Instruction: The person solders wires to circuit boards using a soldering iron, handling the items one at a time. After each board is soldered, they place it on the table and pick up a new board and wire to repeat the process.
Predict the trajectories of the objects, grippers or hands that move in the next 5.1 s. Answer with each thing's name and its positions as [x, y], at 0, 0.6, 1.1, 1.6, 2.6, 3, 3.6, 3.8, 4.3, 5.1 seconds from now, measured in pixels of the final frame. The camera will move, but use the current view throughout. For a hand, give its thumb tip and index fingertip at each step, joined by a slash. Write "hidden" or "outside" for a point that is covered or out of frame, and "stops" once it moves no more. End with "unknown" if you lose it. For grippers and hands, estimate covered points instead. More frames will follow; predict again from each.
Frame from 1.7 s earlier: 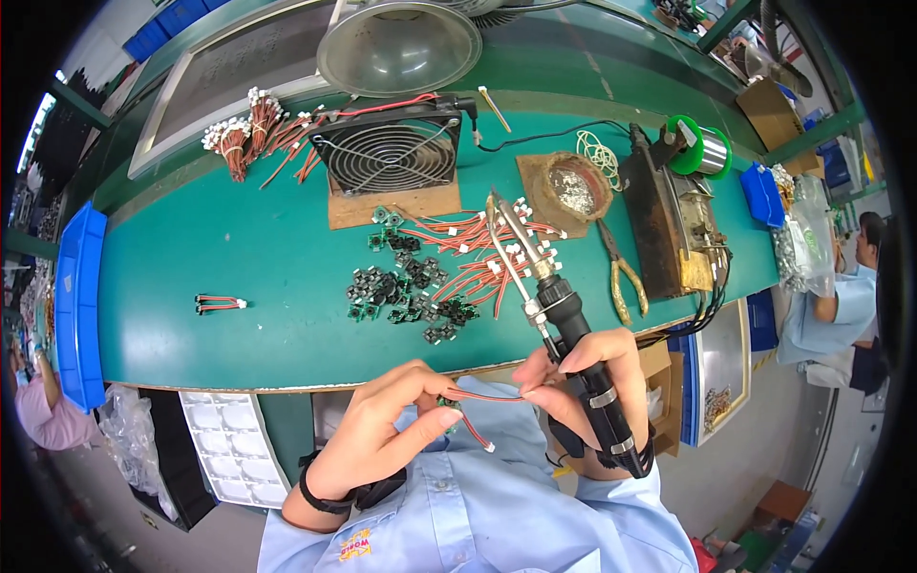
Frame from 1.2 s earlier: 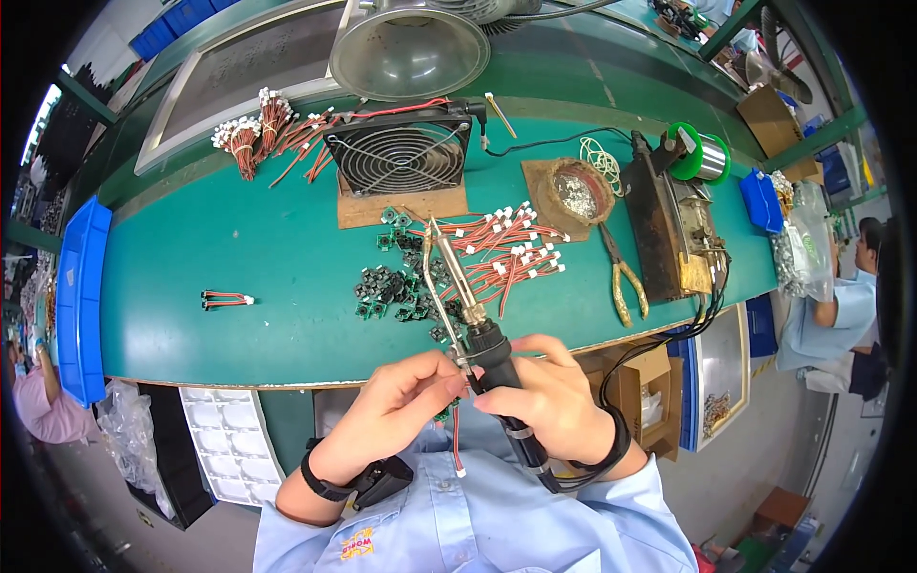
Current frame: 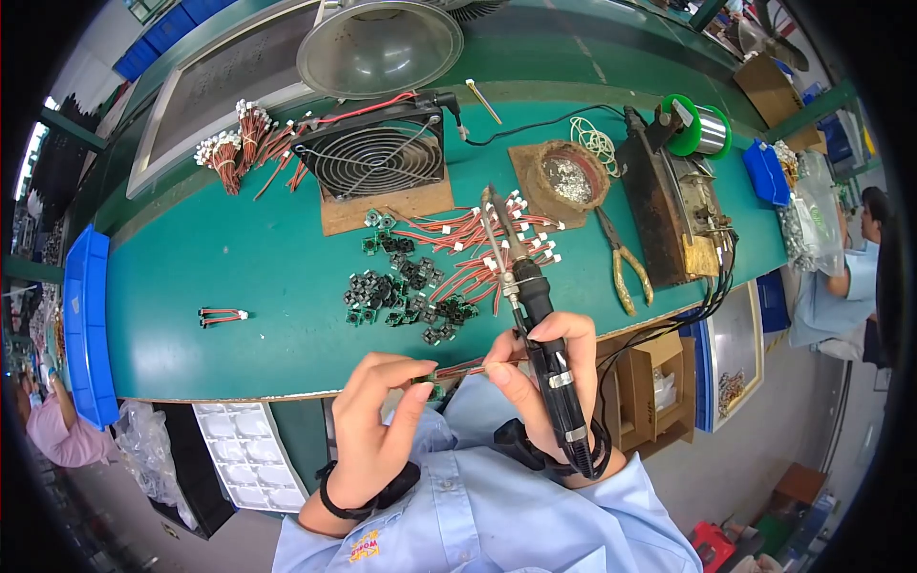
soldering iron with solder feeder: [536, 298] [495, 324] [476, 333] [475, 332] [474, 330] [470, 328] [470, 321] [496, 302] [513, 412] [499, 418]
pair of small green circuit boards: [426, 381] [408, 389] [404, 384] [406, 383] [409, 383] [410, 384] [408, 386] [408, 378] [353, 336] [358, 339]
red-black wire with white connector: [461, 367] [433, 382] [434, 376] [435, 374] [436, 375] [434, 376] [435, 376] [433, 348] [366, 315] [371, 314]
red-black wire with white connector: [467, 374] [443, 403] [431, 408] [433, 405] [439, 403] [440, 402] [447, 393] [455, 377] [412, 306] [414, 309]
left hand: [431, 388]/[428, 370] [389, 383]/[417, 361] [385, 380]/[413, 357] [389, 376]/[417, 358] [386, 380]/[415, 361] [388, 382]/[414, 362] [396, 392]/[401, 372] [401, 384]/[399, 367] [365, 337]/[360, 333] [378, 342]/[363, 339]
right hand: [486, 374]/[533, 334] [447, 406]/[492, 370] [433, 416]/[469, 387] [432, 416]/[467, 384] [435, 414]/[470, 378] [434, 412]/[469, 377] [441, 402]/[467, 364] [452, 398]/[472, 355] [503, 457]/[525, 402] [494, 454]/[499, 418]

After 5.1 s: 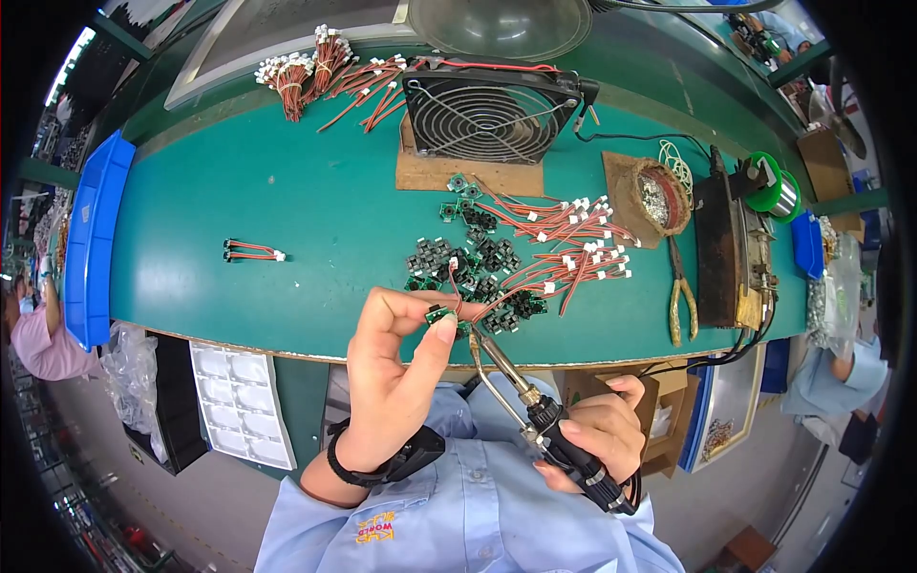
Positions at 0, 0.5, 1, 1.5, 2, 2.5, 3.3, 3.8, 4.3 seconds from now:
soldering iron with solder feeder: [550, 424] [550, 426] [551, 429] [550, 436] [669, 311] [661, 320] [590, 263] [577, 349] [566, 359]
pair of small green circuit boards: [446, 319] [448, 321] [449, 324] [449, 326] [440, 343] [423, 332] [264, 265] stops
red-black wire with white connector: [457, 292] [460, 292] [463, 295] [464, 297] [476, 314] [464, 310] [293, 240] stops
red-black wire with white connector: [506, 297] [508, 297] [515, 299] [519, 301] [529, 340] [509, 332] [301, 249] stops
left hand: [449, 322]/[433, 317] [451, 327]/[435, 321] [449, 324]/[434, 321] [446, 326]/[437, 327] [426, 331]/[430, 332] [401, 320]/[411, 321] [311, 295]/[297, 281] [517, 377]/[530, 362] [508, 409]/[522, 398]

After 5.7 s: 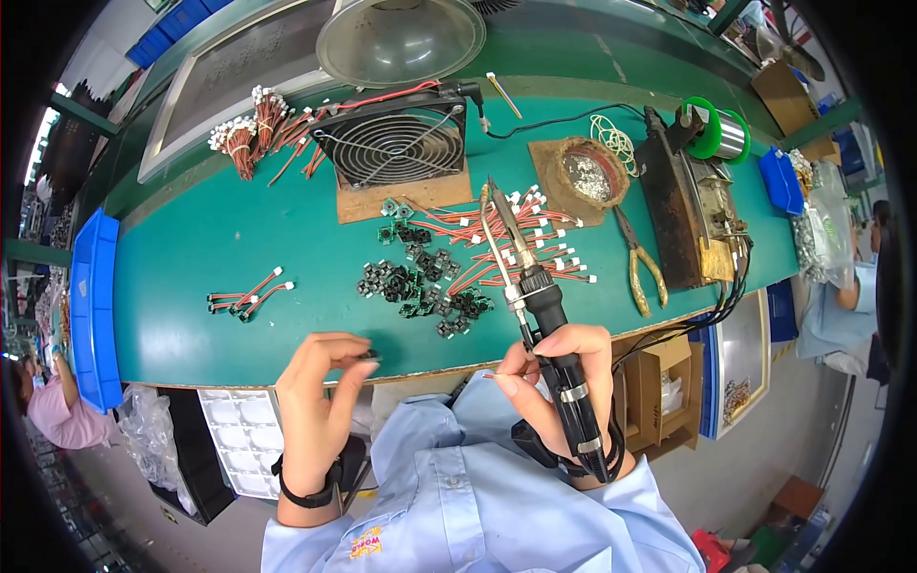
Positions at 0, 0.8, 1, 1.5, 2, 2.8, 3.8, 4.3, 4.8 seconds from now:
soldering iron with solder feeder: [545, 304] [486, 348] [482, 347] [481, 346] [477, 348] [476, 354] [471, 339] stops
pair of small green circuit boards: [367, 355] [429, 421] stops
left hand: [369, 367]/[360, 351] [404, 411]/[433, 396] [406, 408]/[434, 395] [409, 406]/[436, 395] [410, 406]/[434, 392] [404, 412]/[420, 386] stops
right hand: [496, 381]/[544, 343] [454, 429]/[477, 413] [450, 430]/[470, 417] [452, 429]/[469, 402] [451, 429]/[470, 403] [452, 434]/[462, 421] [452, 431]/[469, 397] stops

